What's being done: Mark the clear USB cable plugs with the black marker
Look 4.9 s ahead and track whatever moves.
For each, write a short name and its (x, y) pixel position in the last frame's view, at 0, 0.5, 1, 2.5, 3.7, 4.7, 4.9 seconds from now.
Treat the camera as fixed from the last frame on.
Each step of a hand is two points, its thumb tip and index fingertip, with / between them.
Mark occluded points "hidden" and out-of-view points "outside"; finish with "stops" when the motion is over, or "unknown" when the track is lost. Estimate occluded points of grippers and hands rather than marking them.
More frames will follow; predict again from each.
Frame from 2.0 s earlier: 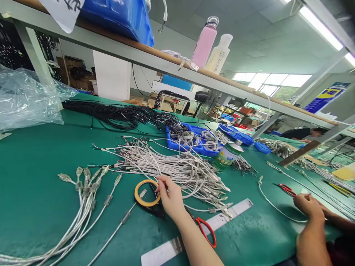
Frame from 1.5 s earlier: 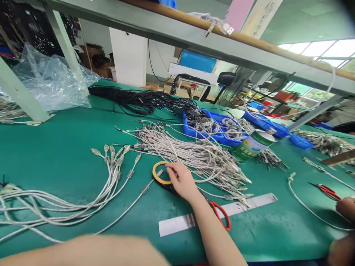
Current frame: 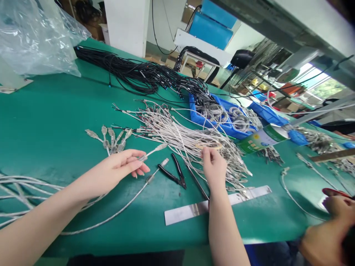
black-handled cutters: (176, 174) (175, 156) (162, 164) (148, 172) (155, 164) (163, 165) (162, 167)
silver USB cable with clear plug: (143, 158) (147, 160) (145, 166) (150, 168) (151, 173) stops
left hand: (143, 160)/(146, 157) (149, 166)/(147, 163) (144, 171)/(143, 168) (146, 169)/(145, 176) (149, 177)/(148, 179) (149, 179)/(149, 172) (149, 176)/(150, 170)
right hand: (204, 148)/(200, 152) (174, 161)/(173, 158) (162, 163)/(157, 153) (145, 177)/(142, 172) (154, 168)/(150, 173) (156, 160)/(152, 166) (164, 156)/(150, 159)

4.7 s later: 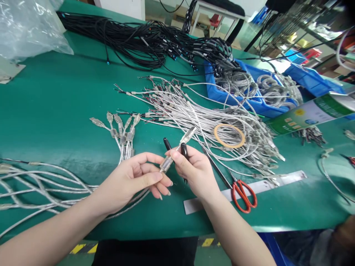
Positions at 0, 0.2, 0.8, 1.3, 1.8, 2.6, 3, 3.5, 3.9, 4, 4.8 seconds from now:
black-handled cutters: (179, 154) (178, 157) (199, 144) (192, 149) (184, 152) (180, 153) (177, 157) (177, 158) (176, 155) (176, 155) (165, 158)
silver USB cable with clear plug: hidden hidden hidden hidden (135, 151) (138, 150) (159, 164) (159, 171) (166, 170) (165, 168) (162, 165)
silver USB cable with clear plug: hidden hidden hidden hidden hidden hidden (151, 165) (106, 138) (113, 140) (115, 140) (127, 139)
bunch of silver USB cables: (123, 141) (123, 141) (123, 141) (123, 141) (121, 136) (121, 134) (125, 131) stops
left hand: (166, 174)/(165, 165) (165, 170)/(165, 163) (163, 172)/(170, 170) (134, 145)/(124, 128) (128, 136)/(113, 113) (138, 154)/(132, 155) (160, 173)/(161, 164) (147, 151)/(154, 157) (164, 179)/(167, 172) (165, 179)/(166, 172) (161, 172)/(158, 167)
right hand: (172, 151)/(166, 157) (182, 146)/(164, 150) (192, 142)/(201, 127) (185, 147)/(184, 138) (178, 153)/(174, 145) (174, 154)/(169, 147) (170, 162)/(165, 157) (177, 154)/(173, 162) (180, 146)/(175, 156) (179, 145)/(174, 155) (166, 164)/(160, 159)

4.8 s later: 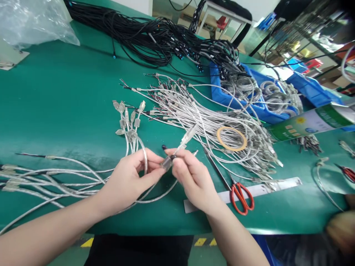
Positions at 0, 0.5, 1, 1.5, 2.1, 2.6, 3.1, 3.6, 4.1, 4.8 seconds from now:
black-handled cutters: (171, 157) (184, 152) (175, 159) (166, 165) (175, 156) (184, 156) (166, 162) (170, 159) (176, 151) (183, 155)
left hand: (166, 170)/(163, 165) (170, 170)/(172, 171) (170, 172)/(167, 167) (166, 170)/(164, 168) (170, 175)/(165, 171) (172, 174)/(173, 173) (163, 167)/(162, 164) (166, 170)/(164, 169) (169, 171)/(171, 177) (170, 177)/(174, 167)
right hand: (172, 163)/(166, 157) (185, 150)/(173, 150) unknown

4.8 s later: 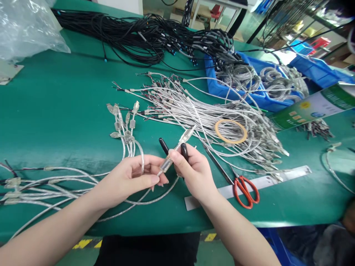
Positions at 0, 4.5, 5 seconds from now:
black-handled cutters: (176, 152) hidden (196, 138)
silver USB cable with clear plug: (166, 166) hidden (184, 160)

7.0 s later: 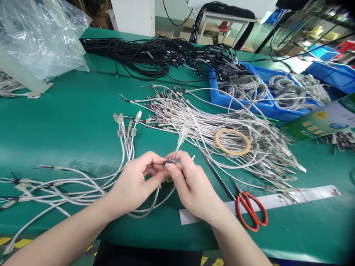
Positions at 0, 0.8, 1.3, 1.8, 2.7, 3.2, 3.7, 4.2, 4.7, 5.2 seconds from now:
black-handled cutters: (171, 162) (183, 159) (166, 163) (181, 158) (185, 156) (168, 159) (174, 153) (215, 137) (201, 141) (190, 143)
silver USB cable with clear plug: (171, 161) (174, 165) (168, 162) (173, 166) (177, 166) (171, 161) (175, 157) (162, 177) stops
bunch of silver USB cables: (126, 139) (126, 139) (126, 139) (126, 139) (126, 139) (126, 139) (126, 139) (126, 139) (123, 135) (121, 134)
left hand: (169, 172)/(166, 165) (170, 171)/(174, 171) (168, 170)/(165, 165) (172, 172)/(172, 180) (174, 178)/(172, 175) (168, 168)/(170, 169) (167, 170)/(172, 164) (145, 152)/(141, 142) (133, 150)/(131, 134) (135, 146)/(135, 127)
right hand: (169, 166)/(165, 159) (179, 151)/(172, 154) (169, 165)/(163, 151) (181, 151)/(172, 154) (184, 152)/(178, 158) (176, 157)/(165, 148) (185, 148)/(176, 146) (214, 139)/(226, 126) (201, 144)/(199, 136) (188, 146)/(184, 144)

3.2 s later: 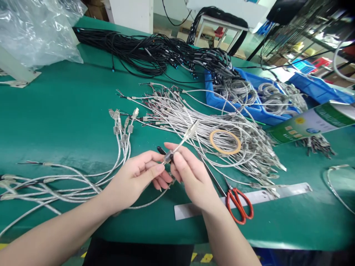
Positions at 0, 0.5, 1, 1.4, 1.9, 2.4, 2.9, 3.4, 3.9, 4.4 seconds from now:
black-handled cutters: (166, 155) (171, 150) (212, 136) (198, 139) (187, 141) (181, 148) (174, 158) (172, 156) (172, 157) (158, 166)
silver USB cable with clear plug: (168, 158) (172, 155) (158, 173) (158, 173) (158, 173) hidden hidden hidden hidden hidden
bunch of silver USB cables: (123, 137) (123, 137) (123, 137) (120, 131) (118, 130) (141, 152) (140, 148) (139, 158) (140, 161) (141, 162)
silver USB cable with clear plug: hidden hidden hidden hidden hidden (162, 145) (173, 162) (162, 169) (163, 168) (160, 164)
left hand: (167, 164)/(168, 165) (164, 166)/(170, 161) (142, 149)/(139, 138) (130, 146)/(128, 130) (132, 143)/(132, 124) (152, 158)/(155, 147) (151, 157)/(146, 169) (159, 180)/(158, 172) (158, 181)/(158, 174) (155, 170)/(149, 172)
right hand: (174, 154)/(164, 145) (183, 145)/(173, 144) (211, 137)/(221, 126) (198, 142)/(196, 134) (186, 143)/(182, 142) unknown

